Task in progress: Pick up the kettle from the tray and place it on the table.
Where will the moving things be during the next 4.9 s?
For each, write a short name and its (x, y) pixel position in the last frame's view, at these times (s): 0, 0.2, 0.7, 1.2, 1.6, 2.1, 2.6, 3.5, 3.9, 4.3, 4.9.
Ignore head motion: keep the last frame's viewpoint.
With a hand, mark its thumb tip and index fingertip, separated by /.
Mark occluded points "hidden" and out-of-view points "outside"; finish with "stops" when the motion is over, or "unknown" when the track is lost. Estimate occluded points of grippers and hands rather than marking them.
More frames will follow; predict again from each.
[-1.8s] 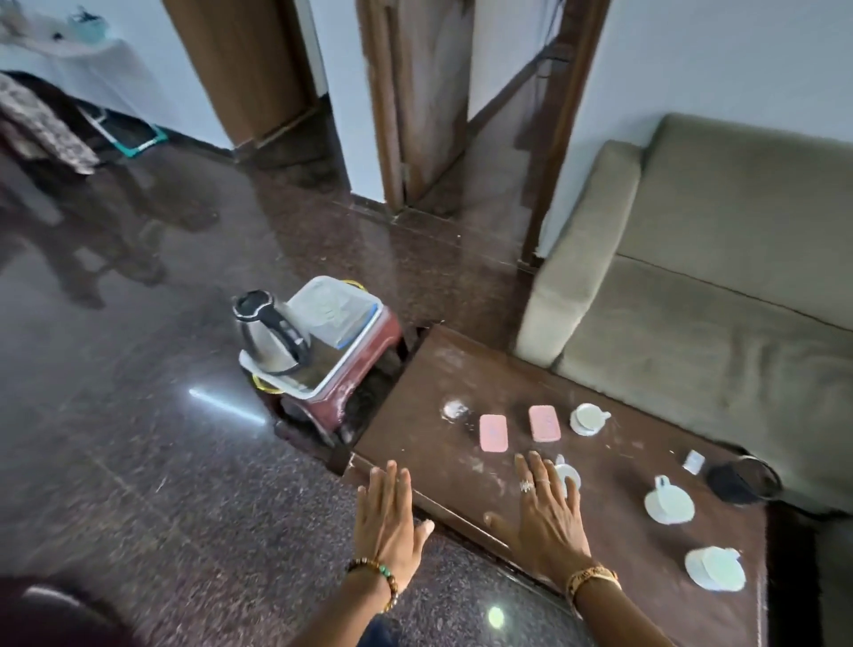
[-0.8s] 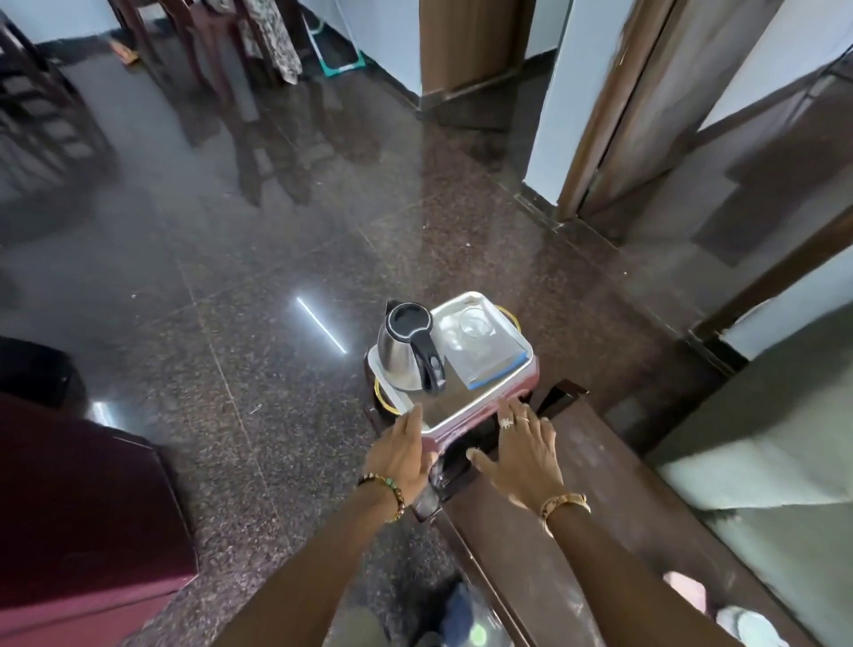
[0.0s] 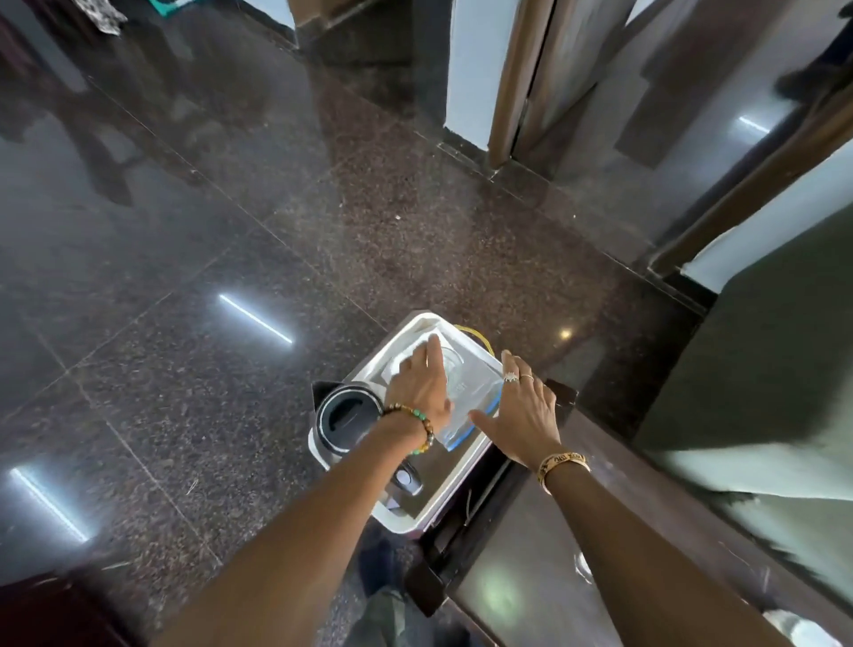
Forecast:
clear drinking glass: (449, 363) (449, 363) (444, 373) (505, 402) (603, 555) outside outside outside outside outside outside
left hand: (449, 402)/(432, 333) (423, 384)/(419, 323) (425, 381)/(425, 351) (482, 427)/(494, 370) (595, 612)/(595, 505) outside outside outside outside outside outside
right hand: (469, 411)/(510, 350) (454, 403)/(492, 346) (421, 396)/(455, 352) (483, 431)/(525, 376) (581, 618)/(629, 531) outside outside outside outside outside outside

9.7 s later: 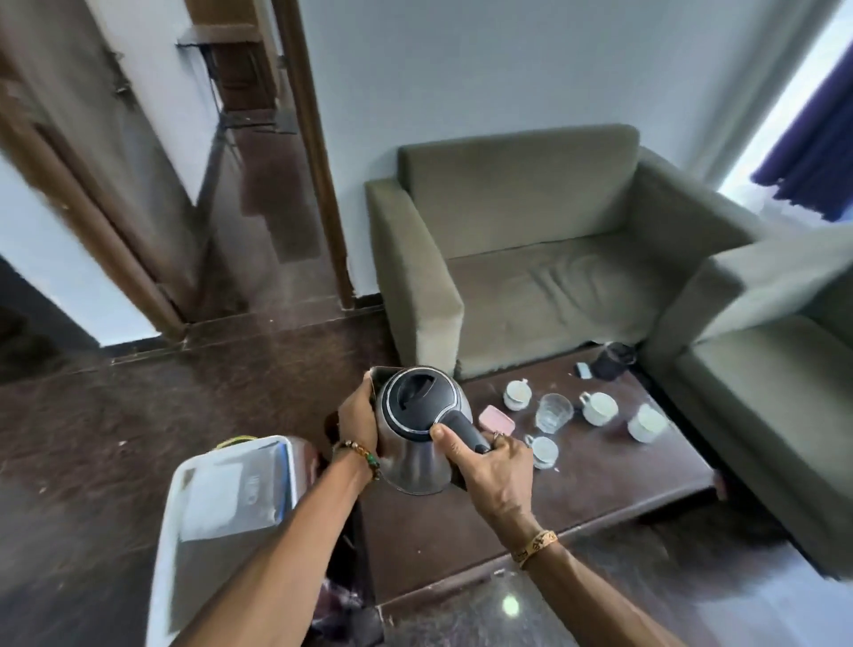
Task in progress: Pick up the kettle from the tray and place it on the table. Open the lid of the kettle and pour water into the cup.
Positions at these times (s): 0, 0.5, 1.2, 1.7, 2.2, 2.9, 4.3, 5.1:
steel kettle with black lid and handle: (422, 427) (628, 469) (734, 423) (723, 390) (678, 363) (615, 385) (619, 414) (616, 421)
left hand: (377, 375)/(396, 381) (573, 399)/(590, 415) (687, 362)/(694, 378) (672, 341)/(688, 354) (622, 332)/(636, 338) (572, 352)/(584, 359) (584, 394)/(590, 399) (576, 410)/(584, 416)
right hand: (437, 423)/(468, 462) (680, 479)/(694, 522) (789, 418)/(796, 469) (775, 375)/(777, 421) (723, 348)/(732, 382) (648, 350)/(666, 417) (651, 422)/(652, 429) (619, 373)/(627, 408)

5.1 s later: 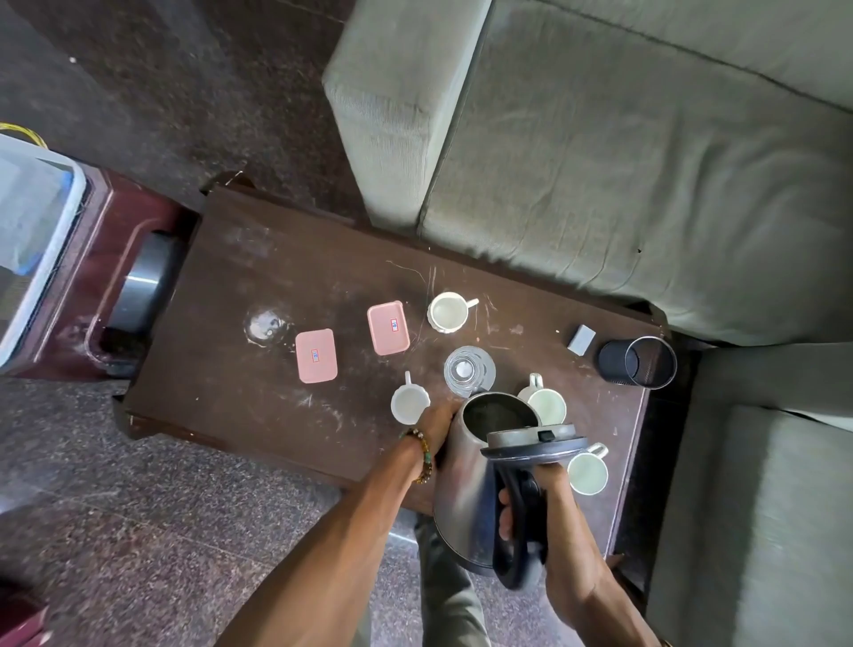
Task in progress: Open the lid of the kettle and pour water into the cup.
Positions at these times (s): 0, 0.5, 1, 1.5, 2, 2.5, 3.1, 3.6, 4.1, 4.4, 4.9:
steel kettle with black lid and handle: (489, 478) (483, 488) (482, 497) (480, 507) (479, 516) (481, 515) (478, 513) (476, 511) (479, 502) (482, 495) (492, 494)
left hand: (474, 406)/(481, 419) (476, 399)/(486, 421) (476, 402)/(486, 423) (474, 412)/(478, 438) (479, 410)/(483, 450) (474, 422)/(478, 439) (468, 420)/(471, 440) (462, 426)/(468, 444) (464, 416)/(469, 433) (470, 411)/(474, 429) (470, 411)/(474, 429)
right hand: (528, 457)/(491, 504) (526, 445)/(493, 505) (530, 439)/(495, 507) (532, 449)/(493, 513) (537, 455)/(495, 520) (538, 448)/(499, 516) (533, 443)/(494, 513) (532, 440)/(493, 508) (536, 443)/(493, 513) (548, 461)/(496, 528) (568, 503)/(500, 563)

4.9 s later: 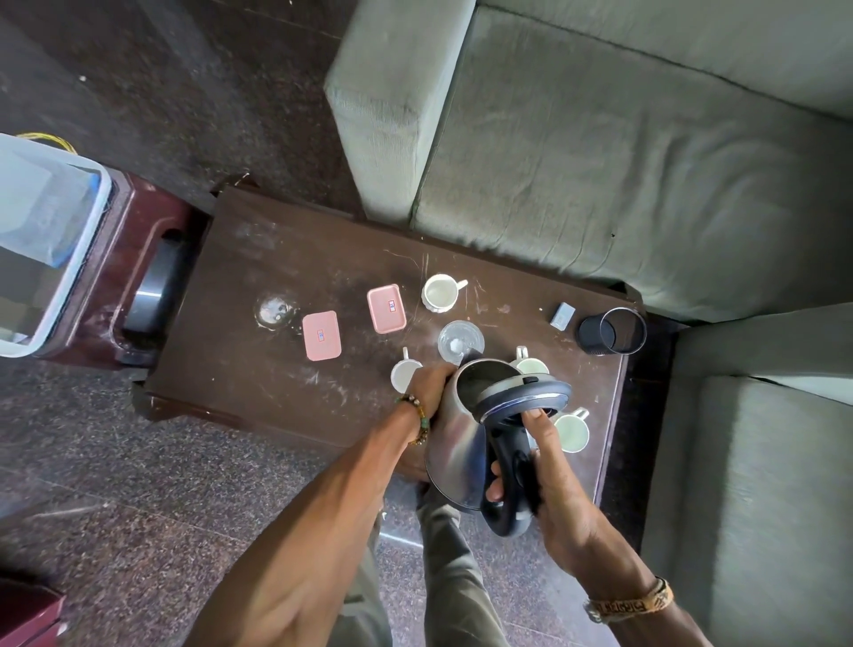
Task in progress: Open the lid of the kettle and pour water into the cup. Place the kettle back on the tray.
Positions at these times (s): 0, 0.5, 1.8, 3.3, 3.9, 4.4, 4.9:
steel kettle with black lid and handle: (480, 430) (504, 418) outside outside outside outside outside
left hand: (461, 370)/(464, 385) (478, 353)/(479, 373) outside outside outside outside outside
right hand: (536, 412)/(486, 479) (567, 430)/(507, 511) outside outside outside outside outside

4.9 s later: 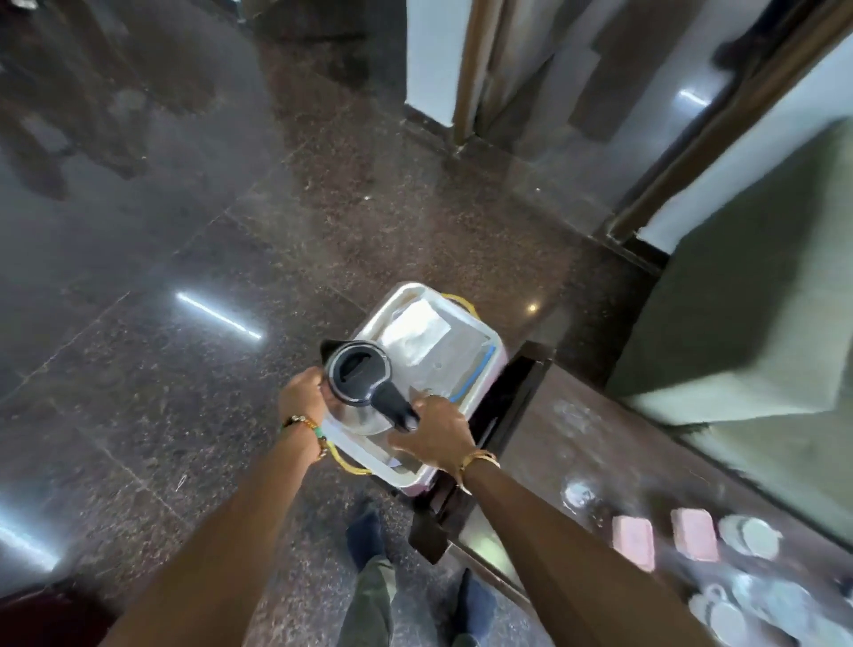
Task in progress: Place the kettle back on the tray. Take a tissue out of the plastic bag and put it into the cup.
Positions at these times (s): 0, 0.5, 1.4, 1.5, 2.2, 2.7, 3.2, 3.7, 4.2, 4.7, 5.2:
left hand: (320, 375)/(326, 373) (350, 416)/(348, 401) (736, 606)/(707, 516) outside/(823, 580) outside outside outside (521, 587)/(496, 514) (427, 442)/(411, 397) (450, 346)/(441, 322) (458, 346)/(448, 332)
right hand: (386, 436)/(409, 417) (444, 475)/(478, 395) outside outside outside outside outside outside/(719, 584) (498, 484)/(559, 414) (505, 362)/(548, 314) (491, 357)/(505, 342)

